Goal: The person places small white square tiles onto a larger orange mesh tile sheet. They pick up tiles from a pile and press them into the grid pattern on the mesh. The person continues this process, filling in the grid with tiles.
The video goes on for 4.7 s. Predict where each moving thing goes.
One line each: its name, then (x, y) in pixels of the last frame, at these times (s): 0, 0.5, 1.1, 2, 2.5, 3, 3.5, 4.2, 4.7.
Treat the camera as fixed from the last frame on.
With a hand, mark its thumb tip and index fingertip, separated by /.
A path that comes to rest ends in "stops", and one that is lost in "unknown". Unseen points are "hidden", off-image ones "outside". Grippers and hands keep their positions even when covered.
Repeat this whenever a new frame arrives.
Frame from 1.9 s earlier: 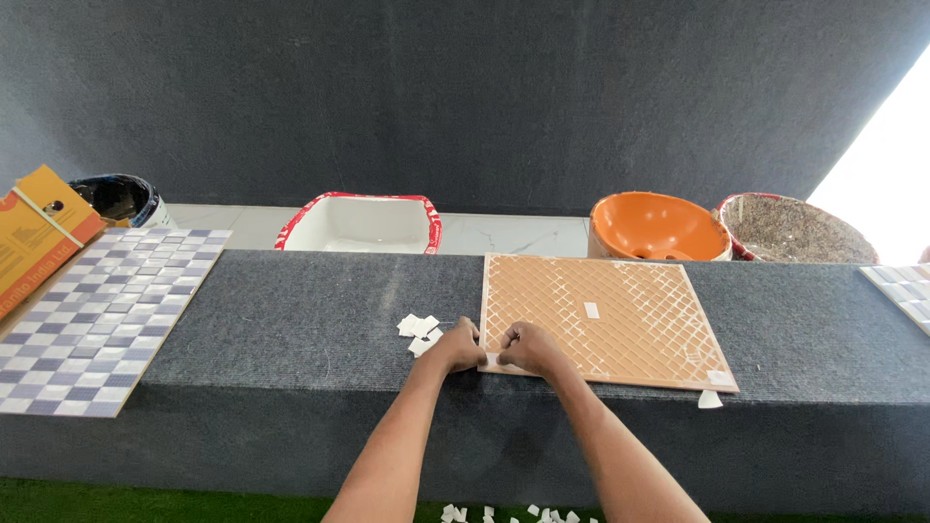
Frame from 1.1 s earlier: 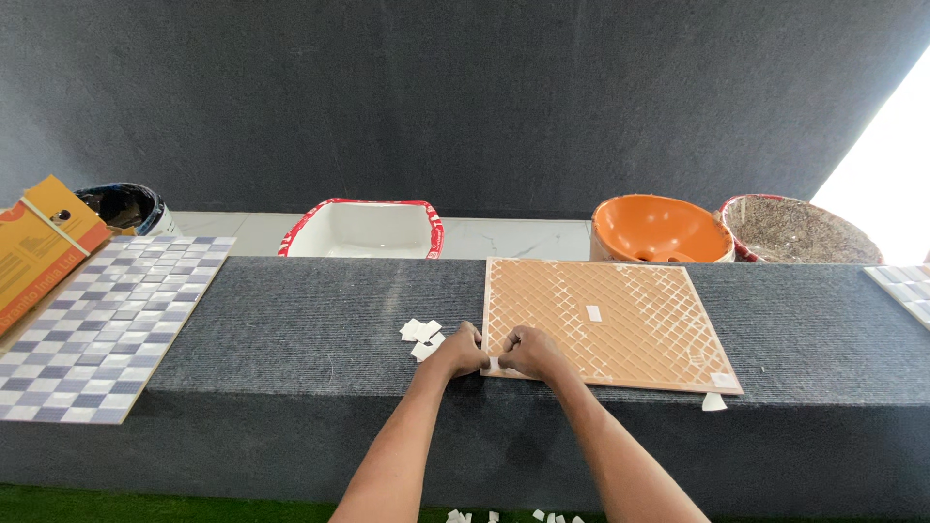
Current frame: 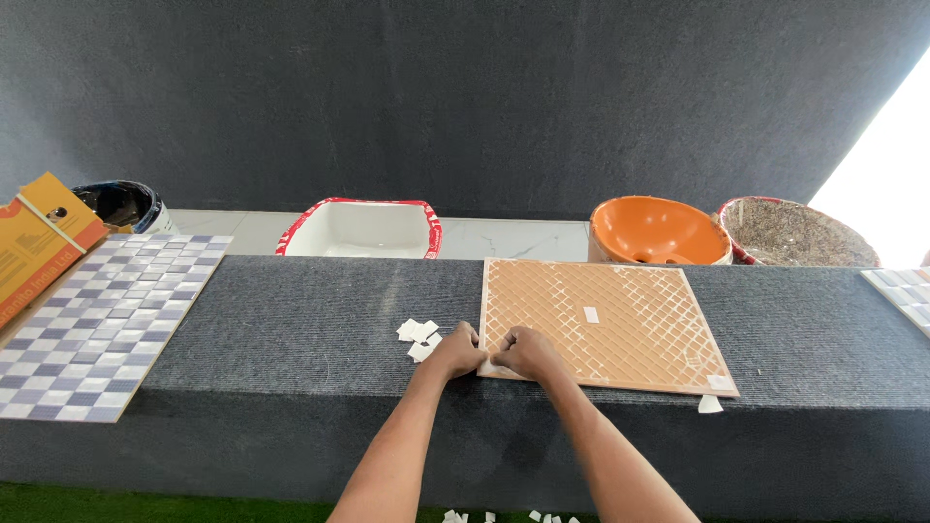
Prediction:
left hand: (491, 356)/(478, 343) (487, 368)/(476, 342) (478, 366)/(474, 340) (492, 356)/(477, 343) (491, 356)/(477, 344) (508, 341)/(503, 325) (541, 337)/(535, 318) (546, 343)/(533, 320) (534, 330)/(530, 317)
right hand: (490, 359)/(504, 351) (490, 366)/(504, 352) (499, 360)/(500, 350) (495, 360)/(504, 352) (498, 356)/(503, 353) (514, 347)/(524, 326) (544, 339)/(559, 319) (548, 340)/(553, 317) (535, 337)/(550, 317)

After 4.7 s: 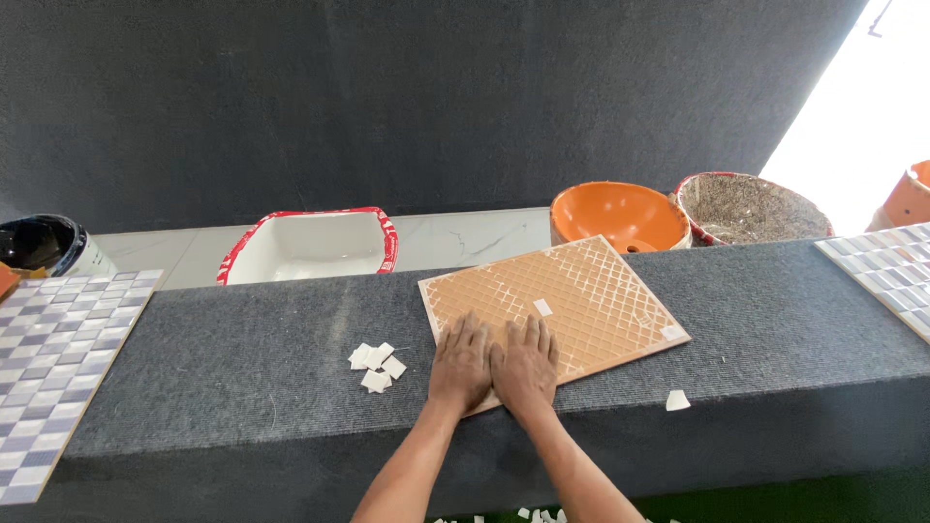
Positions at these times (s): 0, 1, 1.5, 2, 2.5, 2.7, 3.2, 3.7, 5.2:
small white square piece: hidden (535, 434) (562, 429) (590, 423) (651, 392) (656, 390) (665, 374) (675, 345) (627, 260)
left hand: (491, 344)/(488, 329) (514, 348)/(509, 318) (521, 360)/(508, 330) (515, 346)/(515, 325) (551, 367)/(536, 336) (539, 341)/(538, 340) (536, 350)/(534, 328) (541, 341)/(534, 321) (549, 350)/(527, 321)
right hand: (494, 349)/(509, 326) (513, 356)/(536, 333) (527, 358)/(535, 328) (515, 350)/(528, 328) (555, 361)/(541, 334) (548, 346)/(544, 333) (536, 349)/(533, 333) (545, 340)/(543, 323) (551, 347)/(539, 328)

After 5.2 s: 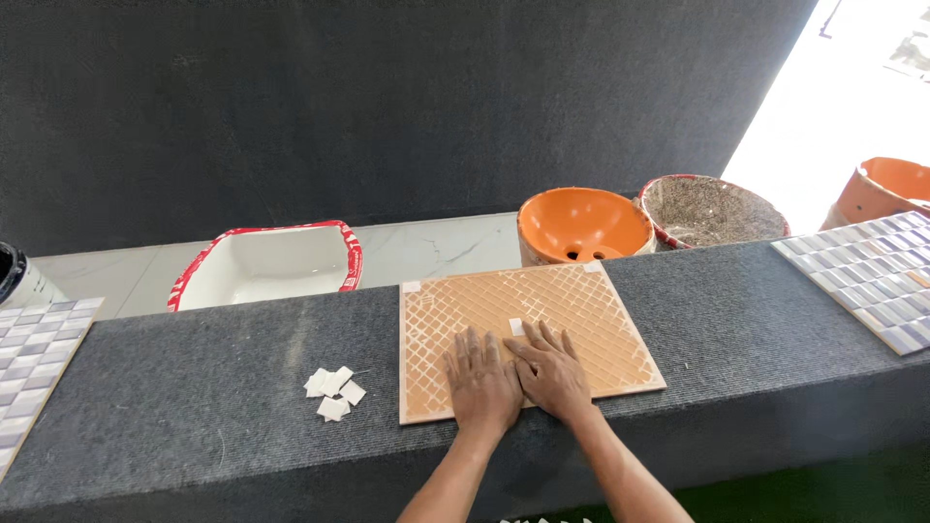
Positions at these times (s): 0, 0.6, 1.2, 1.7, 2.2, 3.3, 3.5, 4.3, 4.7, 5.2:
small white square piece: (352, 392) (352, 392) (352, 392) (359, 382) (353, 389) (530, 353) (539, 353) (556, 369) (603, 369) (652, 363)
left hand: (512, 367)/(490, 337) (504, 371)/(484, 340) (436, 378)/(431, 350) (345, 403)/(344, 382) (343, 395)/(349, 388) (529, 356)/(530, 358) (540, 355)/(542, 357) (555, 371)/(557, 377) (596, 372)/(597, 375) (627, 407)/(623, 406)
right hand: (515, 363)/(503, 343) (510, 368)/(495, 347) (440, 366)/(434, 343) (360, 388)/(359, 372) (355, 396)/(359, 385) (531, 346)/(530, 340) (541, 349)/(540, 345) (561, 367)/(556, 375) (610, 364)/(606, 373) (668, 362)/(664, 373)

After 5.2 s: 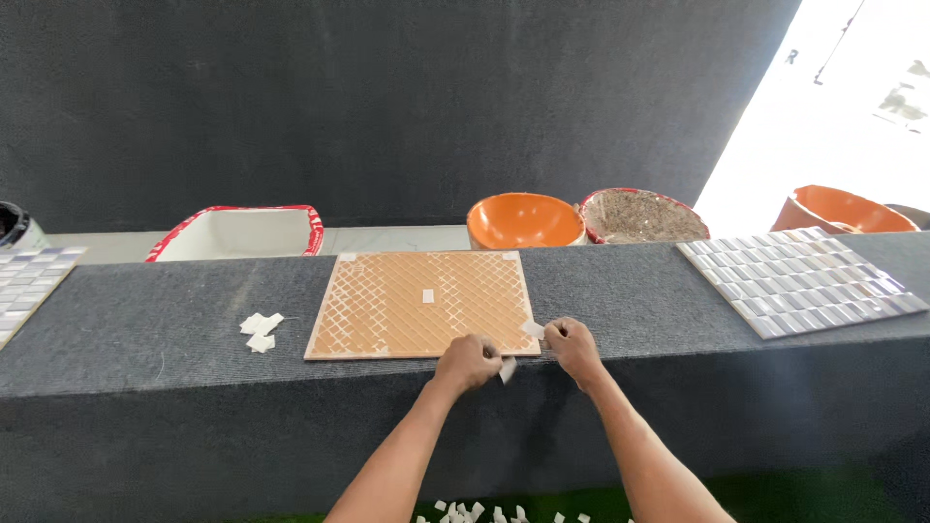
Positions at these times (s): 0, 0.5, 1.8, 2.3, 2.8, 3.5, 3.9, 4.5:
small white square piece: (533, 330) (527, 333) (523, 333) (526, 336) (524, 336) (528, 346) stops
left hand: (500, 361)/(501, 363) (510, 334)/(509, 335) (512, 329)/(509, 334) (513, 330)/(510, 335) (513, 332)/(510, 337) (514, 335)/(512, 338) (514, 342)/(513, 339) (515, 344)/(514, 340)
right hand: (548, 329)/(545, 340) (539, 327)/(539, 326) (536, 330)/(538, 328) (538, 331)/(541, 331) (536, 330)/(539, 328) (537, 344)/(539, 340) stops

